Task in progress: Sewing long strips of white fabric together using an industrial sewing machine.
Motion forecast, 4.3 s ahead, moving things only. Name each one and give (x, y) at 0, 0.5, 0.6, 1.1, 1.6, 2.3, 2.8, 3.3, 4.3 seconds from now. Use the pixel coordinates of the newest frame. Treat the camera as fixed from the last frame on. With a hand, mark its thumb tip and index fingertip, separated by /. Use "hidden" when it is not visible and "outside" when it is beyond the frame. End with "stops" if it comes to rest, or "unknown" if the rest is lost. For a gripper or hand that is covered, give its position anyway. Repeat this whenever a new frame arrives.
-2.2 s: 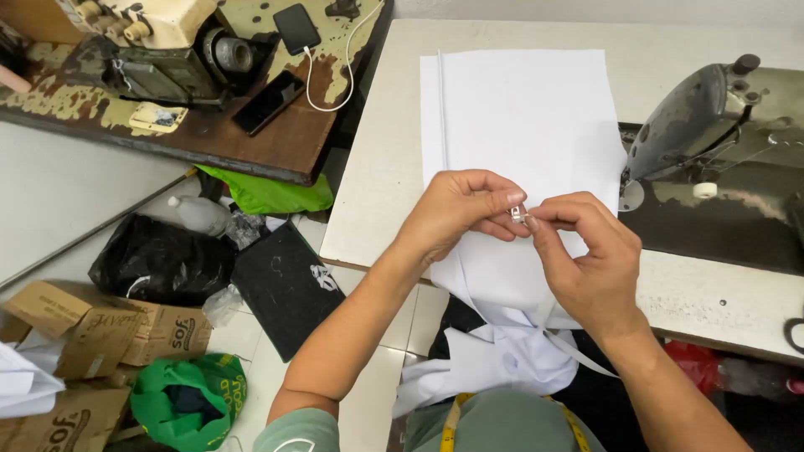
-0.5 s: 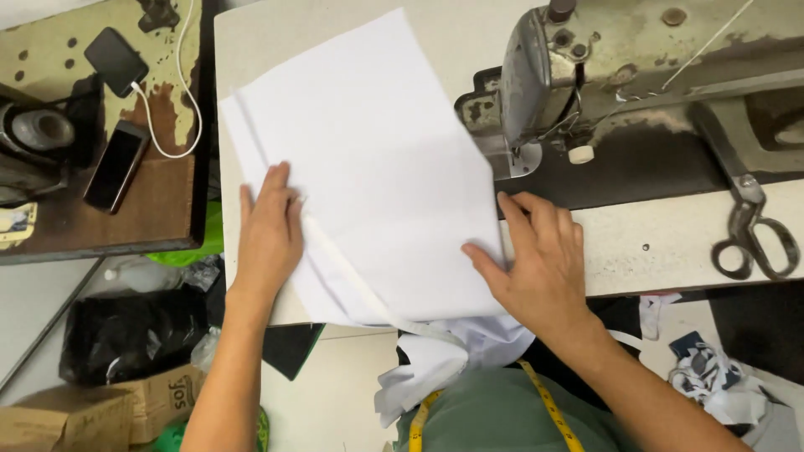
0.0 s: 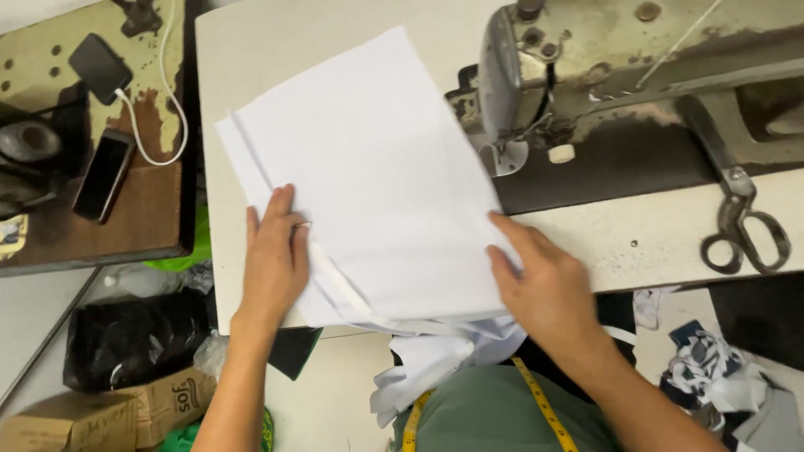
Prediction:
white fabric panel: (367, 188) (543, 186) (550, 173) (551, 183) (539, 171) (570, 158) (582, 157) (581, 158) (567, 171)
white zipper tape strip: (364, 305) (504, 292) (500, 295) (462, 242) (453, 225) (484, 237) (494, 237) (491, 227) (485, 222)
left hand: (306, 229)/(304, 225) (448, 182)/(453, 176) (454, 214)/(461, 210) (435, 157)/(437, 162) (434, 161)/(431, 154) (464, 166)/(466, 138) (482, 174)/(476, 159) (471, 170)/(463, 174) (468, 164)/(463, 164)
right hand: (492, 253)/(486, 219) (605, 215)/(621, 183) (509, 254)/(520, 201) (467, 259)/(464, 220) (462, 264)/(455, 225) (500, 240)/(503, 203) (489, 245)/(491, 210) (489, 248)/(487, 208) (489, 251)/(482, 210)

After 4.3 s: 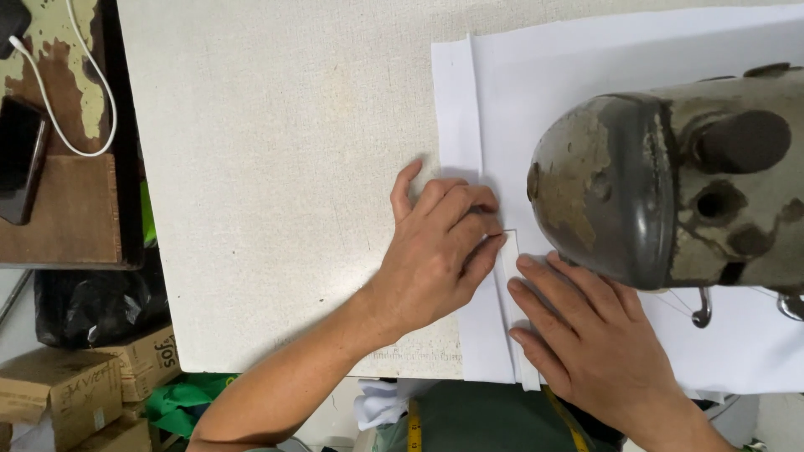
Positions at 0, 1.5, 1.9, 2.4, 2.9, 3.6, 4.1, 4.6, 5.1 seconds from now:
white fabric panel: (653, 299) (658, 305) (657, 304) (678, 274) (680, 253) (641, 318) (646, 304) (652, 255) (632, 246)
white zipper tape strip: (515, 311) (514, 308) (513, 308) (532, 337) (545, 348) (547, 362) (552, 358) (546, 346) (536, 342)
left hand: (502, 233)/(496, 236) (500, 231)/(489, 237) (500, 232)/(490, 235) (521, 239)/(523, 227) (524, 270)/(527, 253) (531, 280)/(536, 259) (528, 277)/(537, 257) (524, 274)/(527, 255) (515, 285)/(516, 260)
right hand: (513, 335)/(510, 282) (512, 333)/(510, 273) (512, 330)/(509, 269) (526, 319)/(529, 262) (536, 307)/(538, 252) (581, 209)/(597, 197) (595, 194)/(614, 200) unknown

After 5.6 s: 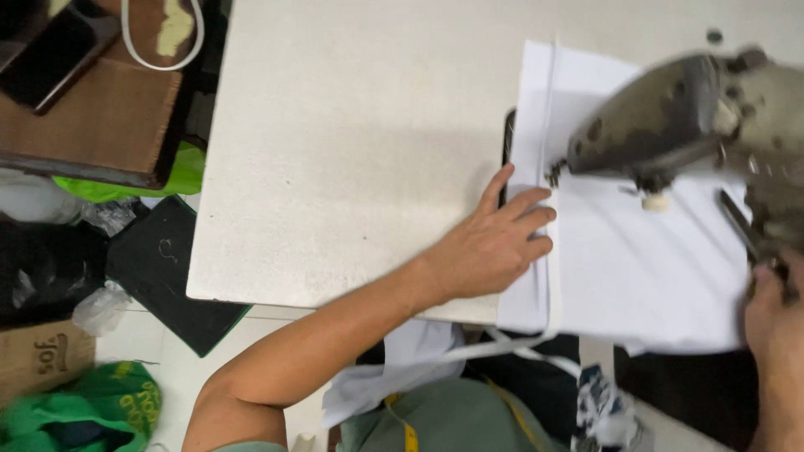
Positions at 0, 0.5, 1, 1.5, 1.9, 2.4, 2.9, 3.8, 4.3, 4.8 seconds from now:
white fabric panel: (628, 226) (639, 257) (650, 270) (641, 268) (641, 261) (641, 255) (636, 244) (624, 240) (625, 232) (635, 221)
white zipper tape strip: (555, 289) (555, 309) (564, 324) (565, 303) (565, 301) (563, 289) (562, 261) (558, 241) (557, 248) (553, 251)
large metal scissors: (760, 251) (735, 250) stops
left hand: (529, 248)/(527, 250) (508, 406)/(506, 414) (545, 352)/(568, 348) (547, 350)/(569, 345) (546, 353)/(565, 343) (544, 358)/(569, 348) (568, 276)/(564, 247) (553, 133)/(584, 97) (568, 118)/(580, 74) unknown
right hand: (766, 269)/(776, 249) (559, 382)/(551, 369) (538, 430)/(538, 446) (612, 366)/(612, 351) (588, 343)/(583, 327) (572, 345)/(559, 319) (559, 351)/(551, 318) (557, 317)/(560, 272) (560, 293)/(560, 251) (558, 268)/(553, 225)

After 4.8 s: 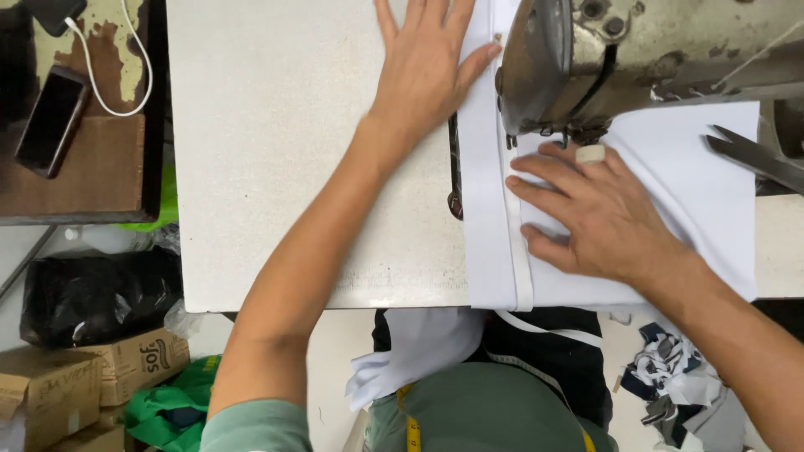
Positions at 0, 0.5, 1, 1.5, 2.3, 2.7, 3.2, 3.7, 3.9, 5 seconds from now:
white fabric panel: (628, 157) (609, 189) (637, 238) (649, 223) (658, 221) (656, 216) (643, 197) (619, 187) (622, 177) (614, 195)
white zipper tape strip: (514, 213) (521, 245) (520, 251) (527, 250) (529, 259) (524, 244) (520, 241) (513, 220) (516, 209) (512, 238)
large metal scissors: (766, 161) (766, 161) (766, 161) (776, 165) (794, 173) stops
right hand: (525, 230)/(512, 183) (578, 278)/(591, 219) (723, 263)/(764, 204) unknown

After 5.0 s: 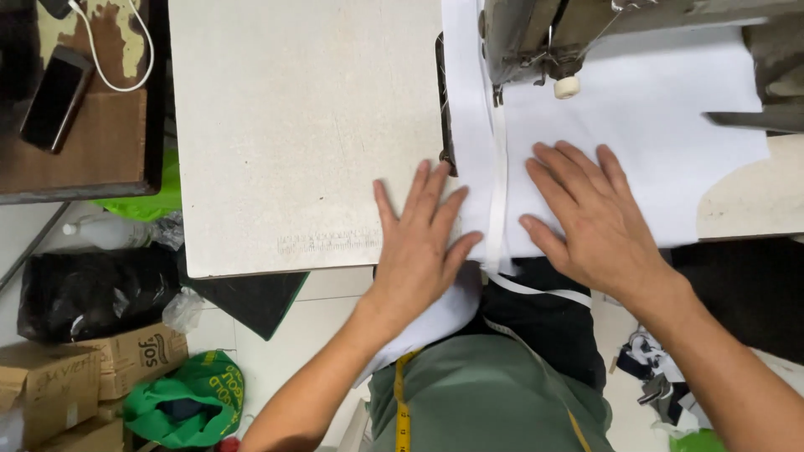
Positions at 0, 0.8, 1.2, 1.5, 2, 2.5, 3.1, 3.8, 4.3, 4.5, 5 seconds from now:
white fabric panel: (590, 132) (608, 156) (605, 161) (604, 157) (610, 147) (608, 147) (598, 136) (589, 128) (594, 125) (598, 119) (580, 151)
white zipper tape strip: (499, 182) (500, 201) (551, 224) (507, 217) (506, 193) (504, 194) (501, 186) (499, 168) (500, 166) (500, 179) (502, 195)
left hand: (481, 235)/(466, 188) (498, 286)/(480, 275) (512, 285)/(507, 262) (491, 274)/(496, 243) (505, 264)/(514, 245) (507, 263)/(516, 245) (508, 166)/(513, 138) (494, 163)/(495, 123) (490, 134)/(487, 89) (489, 120)/(487, 72) (488, 214)/(471, 171)
right hand: (524, 219)/(527, 163) (517, 287)/(511, 274) (564, 261)/(545, 270) (502, 287)/(499, 309) (522, 233)/(520, 209) (517, 235)/(511, 208) (512, 260)/(497, 228) (504, 253)/(500, 208) (506, 220)/(500, 178) (507, 203)/(500, 164) (520, 276)/(519, 266)

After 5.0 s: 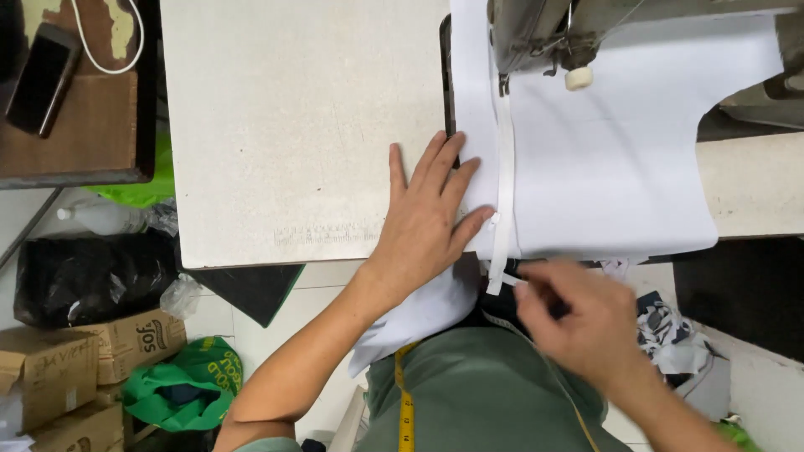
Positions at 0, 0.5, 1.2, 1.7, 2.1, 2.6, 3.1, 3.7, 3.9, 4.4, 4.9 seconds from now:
white fabric panel: (590, 144) (587, 158) (602, 138) (606, 134) (608, 130) (605, 132) (606, 131) (598, 120) (598, 111) (606, 96) (585, 130)
white zipper tape strip: (506, 188) (544, 210) (501, 201) (511, 199) (508, 195) (507, 192) (508, 190) (506, 167) (507, 164) (510, 163) (514, 157)
left hand: (491, 208)/(475, 163) (460, 215)/(454, 171) (502, 261)/(513, 239) (517, 261)/(529, 240) (523, 260)/(535, 239) (516, 255)/(528, 237) (505, 255)/(524, 242) (491, 151)/(487, 114) (491, 142)/(484, 102) (482, 170)/(478, 144) (497, 152)/(496, 138)
right hand: (523, 273)/(522, 262) (568, 275)/(540, 289) (519, 216)/(523, 173) (527, 220)/(524, 183) (529, 216)/(516, 182) (524, 214)/(517, 178) (525, 217)/(507, 191) (524, 209)/(505, 186) (525, 194)/(506, 175) (526, 156)/(505, 138) (522, 222)/(520, 211)

